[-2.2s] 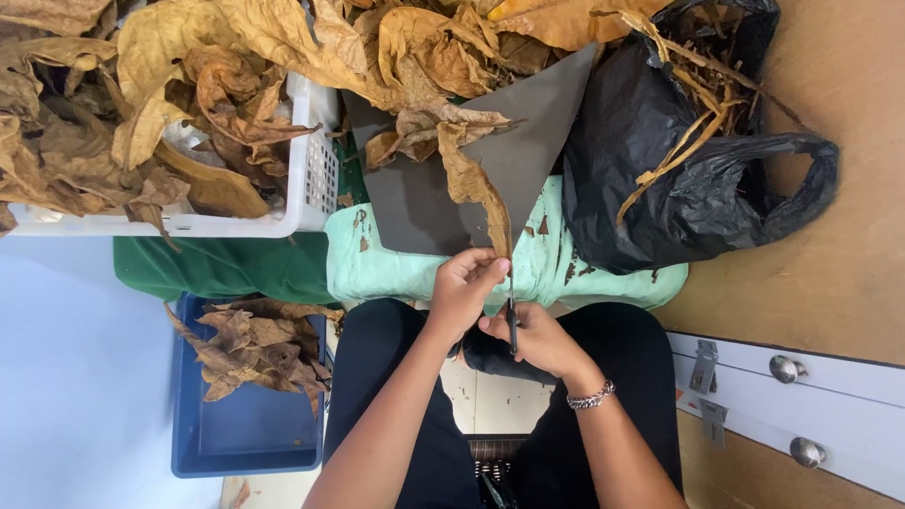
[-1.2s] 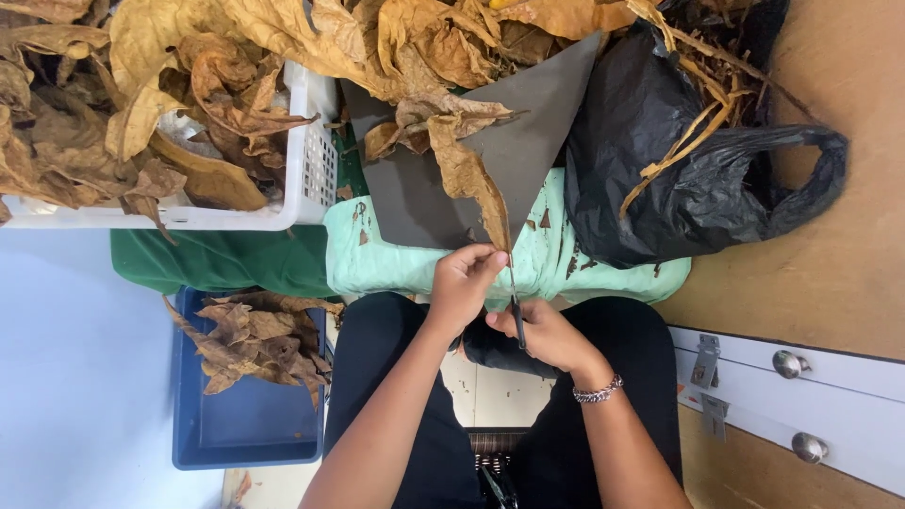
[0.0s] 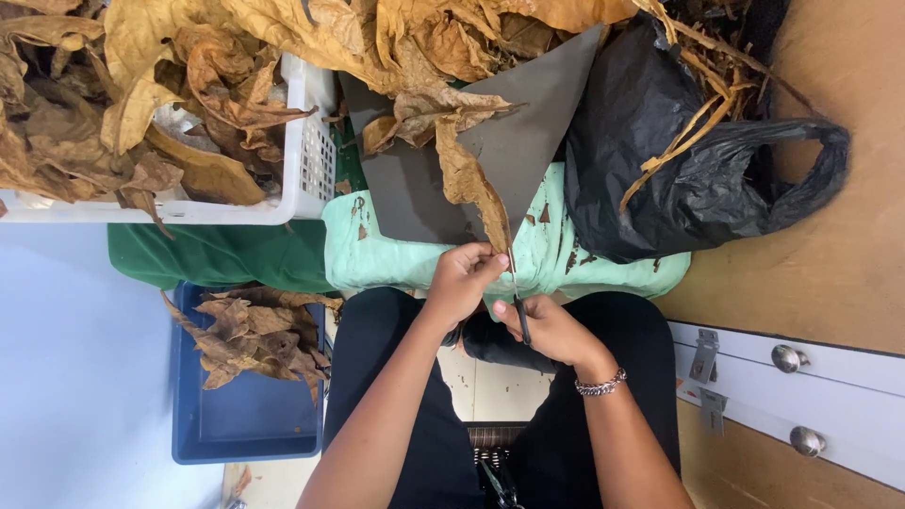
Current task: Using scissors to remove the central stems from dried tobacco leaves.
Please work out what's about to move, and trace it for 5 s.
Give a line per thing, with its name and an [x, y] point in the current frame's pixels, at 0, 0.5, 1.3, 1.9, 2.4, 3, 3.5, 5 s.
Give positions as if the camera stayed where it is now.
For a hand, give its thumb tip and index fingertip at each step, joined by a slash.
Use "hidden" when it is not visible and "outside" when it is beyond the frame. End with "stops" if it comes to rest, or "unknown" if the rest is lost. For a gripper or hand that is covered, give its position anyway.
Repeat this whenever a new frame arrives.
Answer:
long dried tobacco leaf: [472, 184] [471, 185] [475, 187] [475, 192] [471, 200] [477, 202] [477, 206] [487, 204]
left hand: [506, 258]/[503, 259] [499, 250]/[498, 259] [502, 254]/[501, 263] [508, 258]/[502, 272] [501, 248]/[497, 257] [504, 252]/[494, 272] [511, 253]/[497, 270] [505, 252]/[486, 278]

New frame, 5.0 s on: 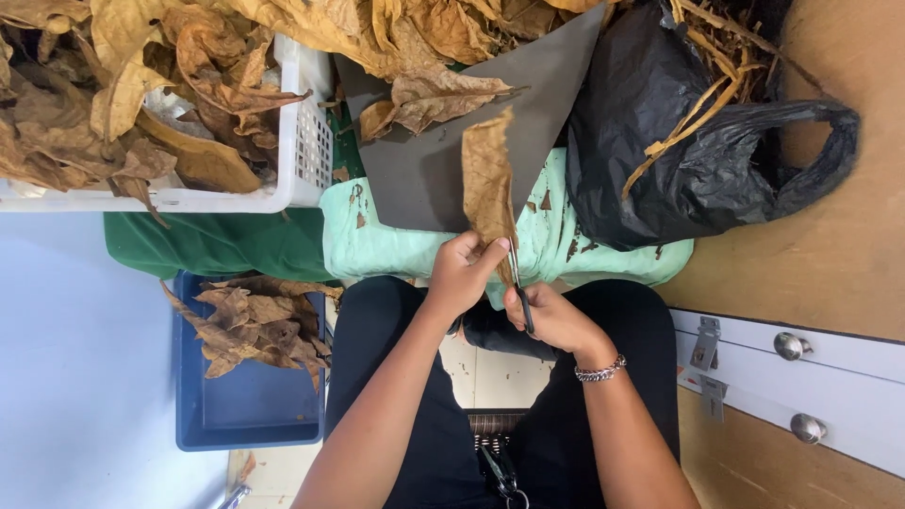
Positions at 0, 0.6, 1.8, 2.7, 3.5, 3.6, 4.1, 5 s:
black-handled scissors: [520, 290] [520, 288] [522, 289] [525, 291] [523, 288] [525, 288] [529, 323] [525, 291]
long dried tobacco leaf: [488, 191] [486, 198] [485, 199] [487, 203] [483, 206] [482, 202] [459, 190] [475, 191]
left hand: [506, 240]/[487, 266] [505, 246]/[484, 272] [510, 239]/[480, 269] [512, 243]/[478, 271] [510, 243]/[483, 270] [511, 242]/[488, 268] [484, 229]/[472, 257] [500, 236]/[478, 268]
right hand: [499, 282]/[523, 326] [501, 280]/[524, 324] [502, 283]/[521, 327] [507, 284]/[524, 326] [503, 284]/[527, 326] [503, 285]/[527, 326] [509, 332]/[532, 353] [512, 292]/[525, 328]

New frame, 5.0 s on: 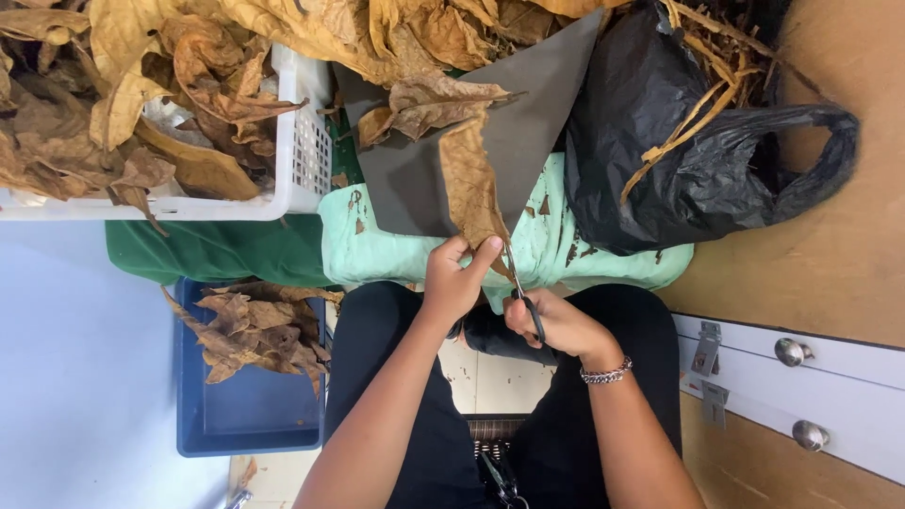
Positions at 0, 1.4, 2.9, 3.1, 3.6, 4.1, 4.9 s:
long dried tobacco leaf: [472, 197] [489, 211] [489, 225] [490, 227] [492, 232] [495, 236] [489, 248]
left hand: [498, 241]/[477, 274] [515, 249]/[485, 281] [505, 248]/[497, 267] [507, 248]/[497, 269] [504, 258]/[500, 270] [509, 260]/[506, 273] [507, 245]/[471, 274]

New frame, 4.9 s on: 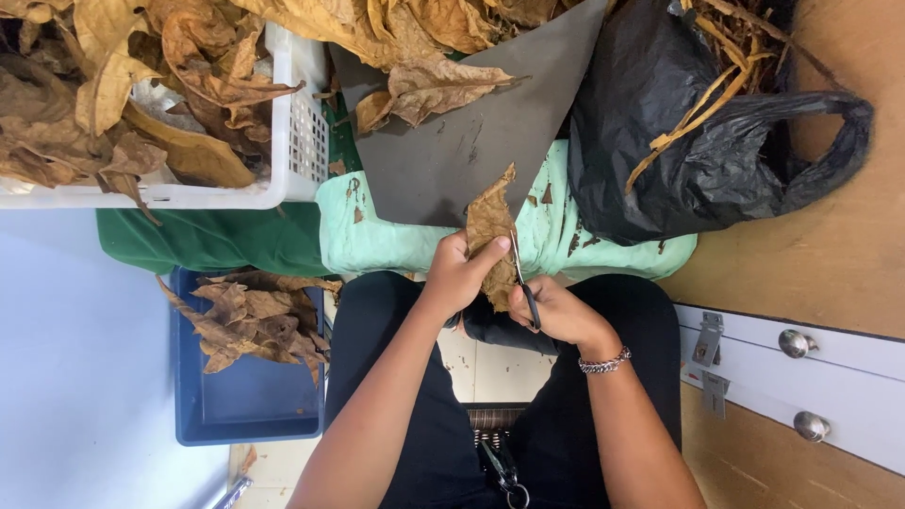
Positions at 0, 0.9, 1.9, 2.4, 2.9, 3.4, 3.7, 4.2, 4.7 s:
long dried tobacco leaf: [492, 238] [492, 254] [496, 268] [496, 272] stops
left hand: [510, 235]/[474, 265] [502, 227]/[497, 237] [510, 240]/[490, 272] [516, 244]/[483, 274] [516, 255]/[514, 248] [498, 234]/[505, 230] [500, 238]/[510, 234] [504, 239]/[510, 239] [509, 237]/[505, 228]

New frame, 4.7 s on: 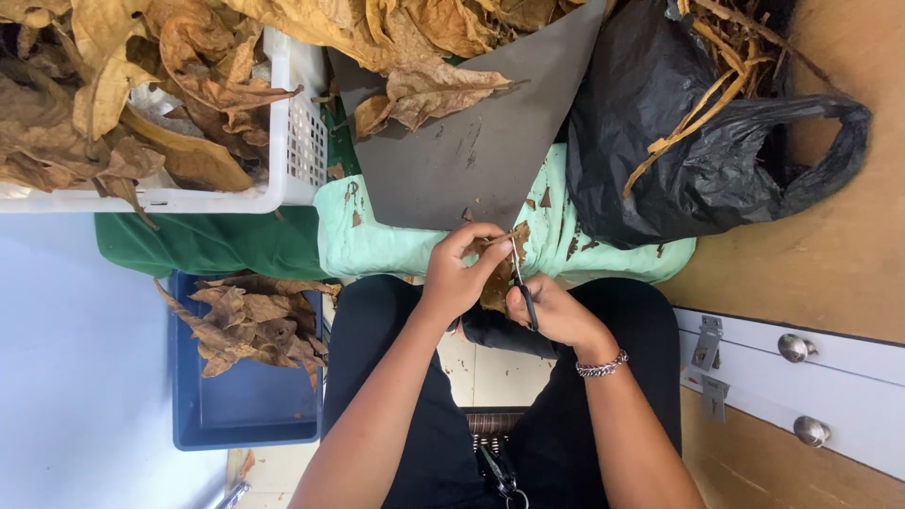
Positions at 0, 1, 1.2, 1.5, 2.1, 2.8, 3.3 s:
black-handled scissors: [522, 286] [516, 278] [515, 279] [514, 308] [570, 256] [883, 126] outside
long dried tobacco leaf: [496, 280] [490, 282] [488, 285] [490, 274] [488, 301] [468, 294] [467, 288]
thin tobacco leaf stem: hidden hidden hidden hidden [524, 248] outside [691, 62]
left hand: [507, 240]/[504, 230] [501, 237]/[505, 238] [499, 234]/[502, 237] [482, 224]/[488, 226] [508, 247]/[513, 247] [478, 226]/[485, 225] [467, 216]/[471, 216]
right hand: [500, 284]/[526, 325] [493, 272]/[517, 317] [493, 277]/[522, 319] [486, 319]/[520, 335] [516, 260]/[518, 256] outside [841, 19]/[840, 32]

